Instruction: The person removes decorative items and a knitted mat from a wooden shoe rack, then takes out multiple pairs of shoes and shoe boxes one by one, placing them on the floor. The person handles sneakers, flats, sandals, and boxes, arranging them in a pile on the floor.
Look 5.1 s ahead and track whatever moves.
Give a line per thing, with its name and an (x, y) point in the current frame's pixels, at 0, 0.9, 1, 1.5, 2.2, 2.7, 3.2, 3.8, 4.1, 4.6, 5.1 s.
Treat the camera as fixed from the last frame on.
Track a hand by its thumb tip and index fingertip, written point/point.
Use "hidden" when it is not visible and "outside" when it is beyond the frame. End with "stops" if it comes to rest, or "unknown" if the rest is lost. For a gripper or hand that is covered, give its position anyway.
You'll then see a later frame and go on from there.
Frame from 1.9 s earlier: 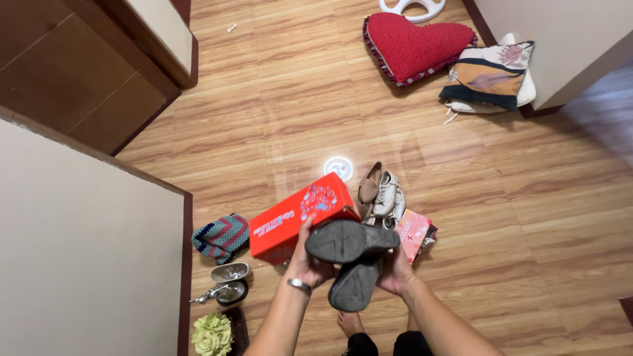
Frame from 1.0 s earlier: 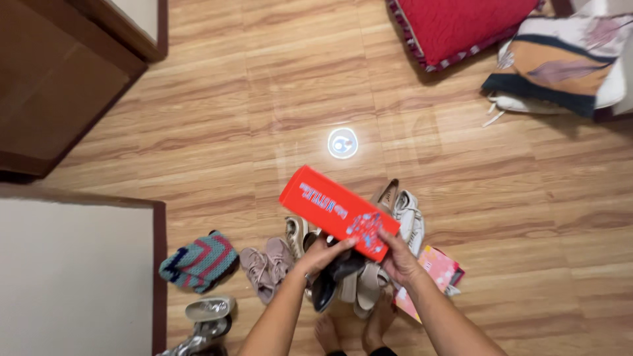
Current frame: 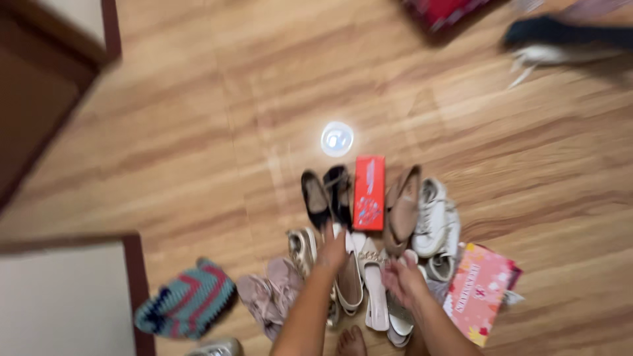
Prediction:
left hand: (347, 256)/(343, 229) outside outside outside outside outside outside outside outside outside outside
right hand: (393, 260)/(400, 251) outside outside outside outside outside outside outside outside outside outside

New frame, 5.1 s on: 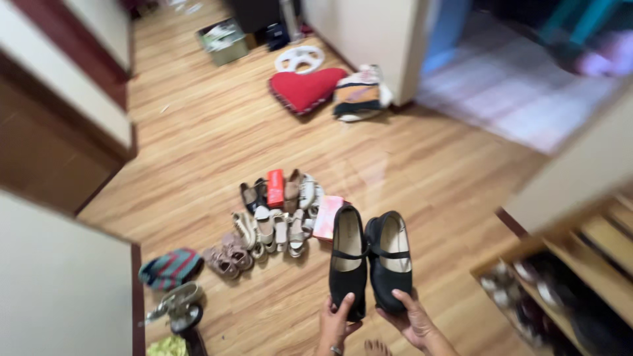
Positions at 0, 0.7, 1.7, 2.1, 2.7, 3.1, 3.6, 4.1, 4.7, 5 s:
black Mary Jane shoes: (348, 261) (303, 203) (328, 175) (333, 183) stops
black Mary Jane shoes: (391, 261) (343, 204) (345, 178) (352, 190) stops
left hand: (353, 297)/(346, 295) (310, 231)/(308, 240) (328, 191)/(326, 199) (332, 195)/(325, 195) (329, 215)/(331, 217) (402, 253)/(405, 255) outside outside outside outside
right hand: (398, 292)/(398, 284) (358, 219)/(351, 230) (344, 187)/(351, 194) (347, 201)/(351, 202) (392, 256)/(397, 258) outside outside outside outside outside

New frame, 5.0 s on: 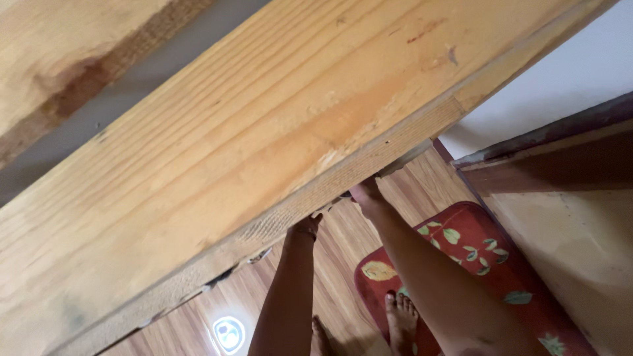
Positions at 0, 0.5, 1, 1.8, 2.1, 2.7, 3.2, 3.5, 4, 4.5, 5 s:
white lace-up sneakers: (345, 283) (355, 325) outside outside outside outside outside stops
gray canvas sneakers: (390, 273) (400, 313) outside outside outside outside outside stops
left hand: (298, 193)/(304, 190) (363, 343)/(372, 334) outside outside outside outside outside outside outside outside outside
right hand: (343, 169)/(345, 173) (411, 354)/(415, 315) outside outside outside outside outside outside outside outside outside

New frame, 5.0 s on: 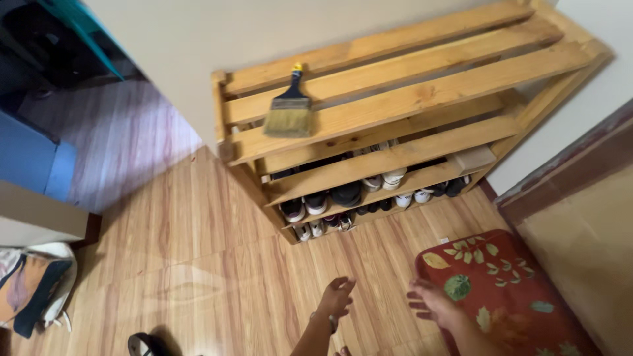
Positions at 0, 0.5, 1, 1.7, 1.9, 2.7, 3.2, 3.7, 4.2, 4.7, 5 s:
cream sneakers with purple lining: (372, 181) (372, 181) (358, 165) (381, 217) (375, 257) outside outside outside stops
white canvas sneakers: (394, 178) (394, 178) (388, 150) (407, 211) (402, 246) outside (220, 347) outside stops
black sneaker with purple heel: (315, 202) (315, 202) (315, 202) (315, 202) (315, 202) (315, 202) (315, 202) (315, 202) (312, 189) (317, 202) (318, 247)
black slide sandals: (345, 194) (345, 194) (345, 194) (345, 194) (345, 194) (345, 194) (345, 194) (345, 194) (342, 178) (347, 204) (352, 241)
left hand: (354, 278)/(348, 278) (395, 197)/(372, 183) (357, 178)/(361, 179) (389, 238)/(380, 241) (383, 285)/(372, 286) outside outside (298, 267)/(274, 261) (330, 206)/(307, 190) (324, 227)/(314, 220) (314, 277)/(305, 274)
right hand: (411, 284)/(410, 281) (410, 189)/(415, 189) (401, 165)/(405, 166) (419, 232)/(416, 237) (417, 269)/(413, 262) outside (247, 342)/(250, 316) (326, 224)/(331, 213) (338, 186)/(344, 177) (345, 218)/(346, 208) (350, 267)/(347, 252)

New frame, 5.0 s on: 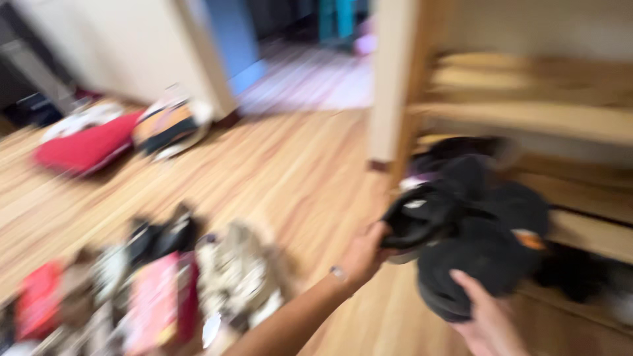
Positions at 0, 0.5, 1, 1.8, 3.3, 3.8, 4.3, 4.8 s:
black sneaker with purple heel: (431, 206) (148, 294) outside hidden outside hidden hidden hidden
black slide sandals: (481, 249) (217, 306) outside hidden outside stops
black sneaker with purple heel: (453, 158) hidden hidden (430, 200) (80, 352) outside stops
small white shoes with pink lining: (391, 228) (391, 228) (391, 228) (391, 228) (391, 228) (391, 228) (409, 220) (407, 229)
small white shoes: (404, 233) (404, 233) (404, 233) (404, 233) (404, 233) (404, 233) (431, 231) (434, 234)
left hand: (396, 249)/(388, 233) outside outside (358, 250)/(353, 213) outside (285, 321)/(282, 290) (419, 263)/(418, 229) (410, 240)/(413, 232)
right hand: (458, 278)/(462, 261) (239, 346)/(245, 315) outside (431, 218)/(439, 191) outside/(174, 349) (401, 319)/(394, 298) (428, 259)/(421, 232) (431, 255)/(428, 247)

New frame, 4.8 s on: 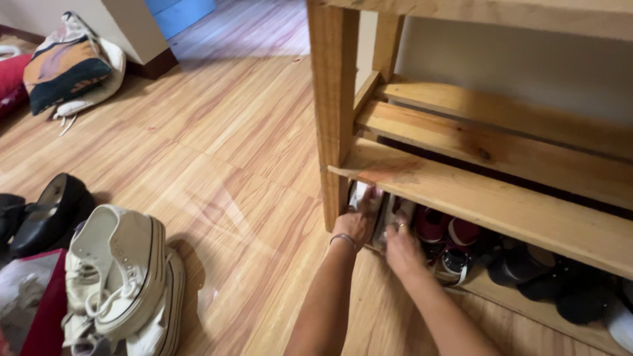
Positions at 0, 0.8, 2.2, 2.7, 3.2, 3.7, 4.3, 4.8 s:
small white shoes with pink lining: (364, 206) outside outside stops
small white shoes: (396, 218) outside hidden hidden hidden hidden hidden hidden
maroon and polka-dot shoes: (430, 232) (430, 232) (430, 232) (430, 232) (407, 212) (413, 228) outside hidden
maroon and polka-dot shoes: (459, 247) (459, 247) (459, 247) (459, 247) (438, 222) (455, 228) (280, 274) hidden
left hand: (366, 220)/(372, 208) outside outside (400, 274)/(391, 215) (420, 247)/(424, 206) (400, 269)/(406, 251) outside unknown
right hand: (390, 240)/(388, 229) outside outside (447, 234)/(471, 199) (435, 254)/(435, 214) (444, 252)/(444, 224) (294, 277)/(291, 252) unknown

